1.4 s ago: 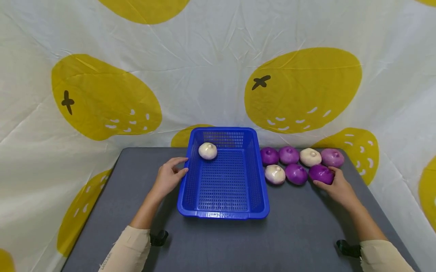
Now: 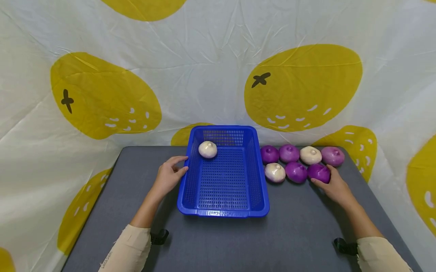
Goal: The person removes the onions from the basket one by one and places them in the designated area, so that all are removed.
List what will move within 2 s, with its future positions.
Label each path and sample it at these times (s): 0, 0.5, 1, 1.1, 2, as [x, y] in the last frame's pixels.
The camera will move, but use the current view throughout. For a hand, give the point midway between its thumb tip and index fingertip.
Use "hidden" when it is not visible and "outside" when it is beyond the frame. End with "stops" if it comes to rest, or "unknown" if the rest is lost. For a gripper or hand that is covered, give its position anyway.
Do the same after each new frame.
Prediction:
right hand: [327, 172] [334, 165] [304, 140] [297, 136] [232, 134]

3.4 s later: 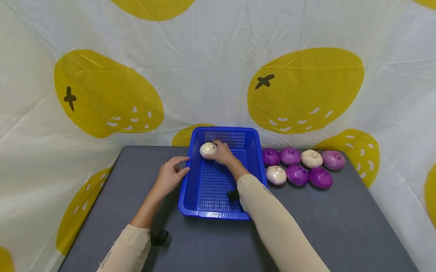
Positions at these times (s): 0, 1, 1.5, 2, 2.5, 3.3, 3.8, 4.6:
white onion: [208, 150] [208, 143] [223, 131] [252, 132] [283, 145] [331, 159] [349, 173] [346, 179]
right hand: [212, 148] [211, 141] [224, 130] [255, 131] [286, 143] [333, 158] [356, 172] [353, 178]

